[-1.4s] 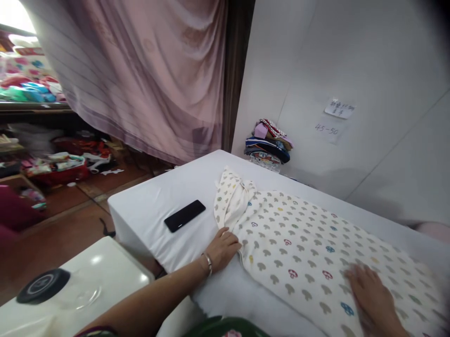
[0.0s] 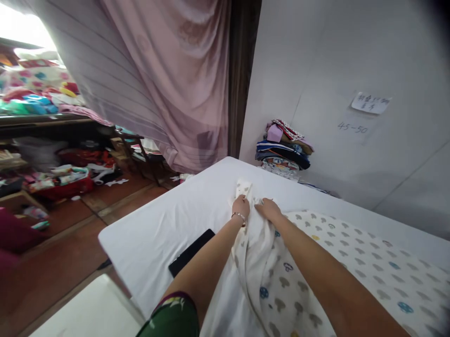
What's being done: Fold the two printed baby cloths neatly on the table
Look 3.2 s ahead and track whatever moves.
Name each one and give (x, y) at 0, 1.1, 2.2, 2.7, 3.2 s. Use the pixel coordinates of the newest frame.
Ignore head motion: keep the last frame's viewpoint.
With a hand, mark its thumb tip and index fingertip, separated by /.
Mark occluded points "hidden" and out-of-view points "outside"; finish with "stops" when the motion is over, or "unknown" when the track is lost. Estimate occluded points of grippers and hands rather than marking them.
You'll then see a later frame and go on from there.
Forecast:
white mushroom-print baby cloth: (320, 257) (316, 279) (323, 289) (333, 304) (327, 293)
left hand: (245, 201)/(248, 199) (239, 218)/(241, 227) (203, 198)/(204, 201) (183, 180)/(181, 183) (188, 183)/(186, 178)
right hand: (257, 205)/(259, 203) (251, 224)/(246, 222) (273, 312)/(263, 290) outside/(275, 333) (273, 334)/(257, 325)

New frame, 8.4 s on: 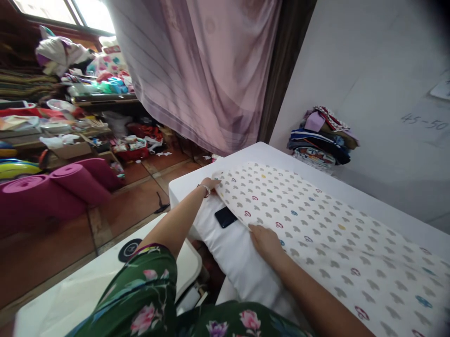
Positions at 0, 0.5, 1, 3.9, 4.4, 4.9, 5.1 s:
white mushroom-print baby cloth: (309, 220) (313, 223) (337, 249) (353, 264) (335, 252) stops
left hand: (223, 182)/(217, 183) (222, 192)/(218, 193) unknown
right hand: (252, 233)/(249, 227) (257, 239)/(252, 230) (297, 283)/(293, 282) unknown

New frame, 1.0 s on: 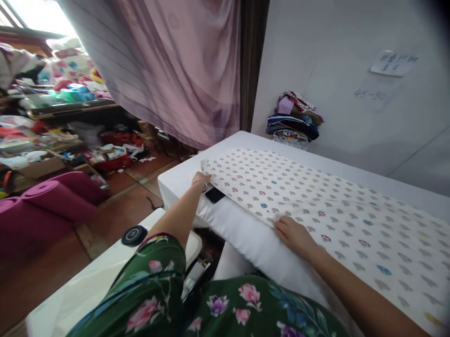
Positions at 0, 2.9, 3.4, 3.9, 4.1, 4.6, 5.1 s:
white mushroom-print baby cloth: (302, 197) (316, 207) (303, 201) (300, 198) (300, 199) (303, 199) (300, 196)

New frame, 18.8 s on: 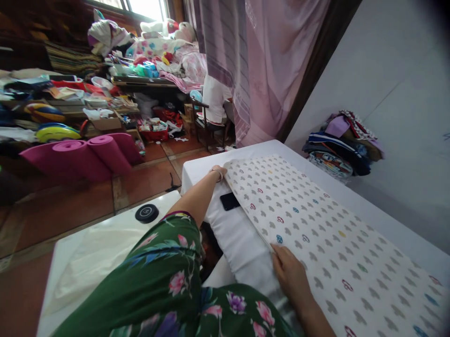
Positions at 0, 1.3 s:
left hand: (229, 169)/(224, 170) (248, 211)/(250, 212)
right hand: (277, 255)/(270, 246) (257, 222)/(255, 225)

